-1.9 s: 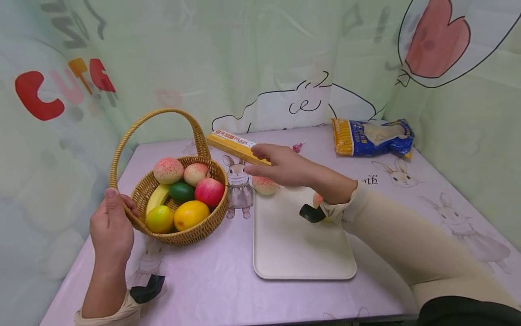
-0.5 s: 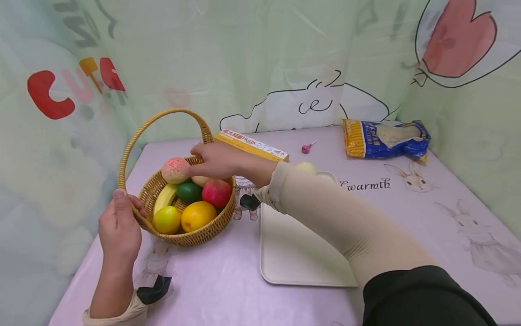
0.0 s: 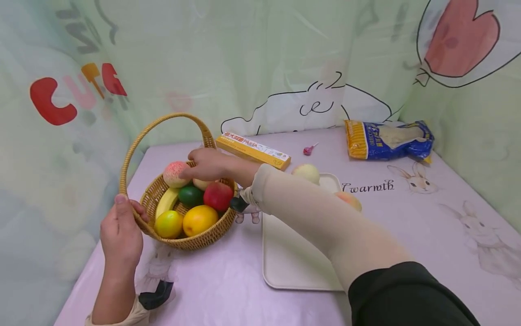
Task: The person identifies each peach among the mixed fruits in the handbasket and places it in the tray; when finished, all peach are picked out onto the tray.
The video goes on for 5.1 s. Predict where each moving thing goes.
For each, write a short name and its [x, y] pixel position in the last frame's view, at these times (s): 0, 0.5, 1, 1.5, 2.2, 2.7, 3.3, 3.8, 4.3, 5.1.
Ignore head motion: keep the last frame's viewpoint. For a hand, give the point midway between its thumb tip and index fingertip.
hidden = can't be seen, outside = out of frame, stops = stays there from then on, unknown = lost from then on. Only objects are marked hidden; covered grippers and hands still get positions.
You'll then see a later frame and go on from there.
pink speckled peach: [177, 174] [176, 174] [176, 174] [175, 176] [175, 176] [175, 173] [177, 171] [182, 173] [192, 175] [206, 174]
right hand: [197, 168] [192, 167] [186, 173] [186, 176] [186, 179] [186, 176] [188, 175] [192, 175] [201, 176] [213, 174]

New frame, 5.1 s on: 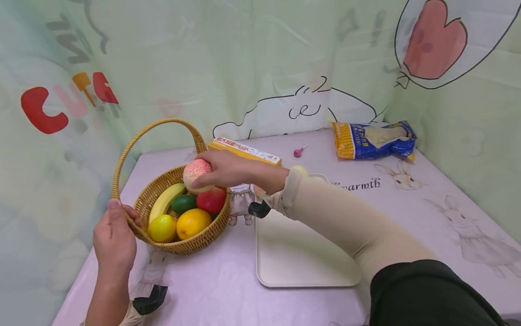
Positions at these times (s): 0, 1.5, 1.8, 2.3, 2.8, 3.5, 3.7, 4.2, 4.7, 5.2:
pink speckled peach: [198, 176] [236, 179] [243, 182] [255, 191] [262, 201] [268, 215] stops
right hand: [206, 176] [242, 180] [250, 186] [261, 194] [268, 202] [275, 217] [275, 218] [273, 214] [268, 200] [250, 190]

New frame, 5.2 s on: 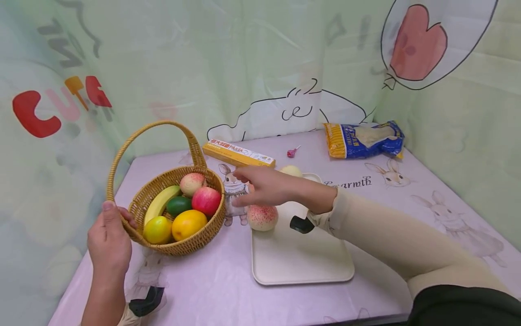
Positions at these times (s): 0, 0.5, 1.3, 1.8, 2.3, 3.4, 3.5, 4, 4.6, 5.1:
pink and cream peach: [193, 184] [193, 184] [192, 185] [193, 187] [192, 188] [182, 190] [181, 190] [179, 183] [182, 180] [184, 181]
right hand: [244, 190] [223, 183] [202, 182] [198, 184] [195, 189] [195, 195] [194, 194] [191, 187] stops

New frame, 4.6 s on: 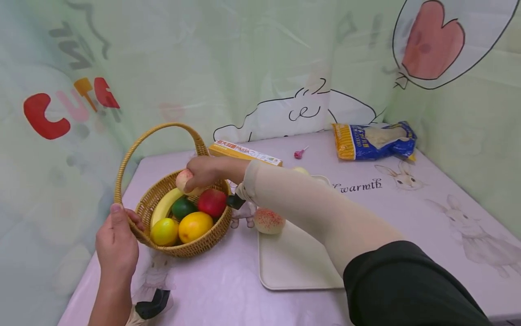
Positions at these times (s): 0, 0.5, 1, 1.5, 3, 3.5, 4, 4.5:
pink and cream peach: [188, 182] [190, 183] [196, 183] [216, 178] [252, 181] [270, 186] [286, 190] [291, 195]
right hand: [201, 186] [201, 187] [206, 187] [225, 180] [261, 182] [279, 184] [293, 192] [300, 197]

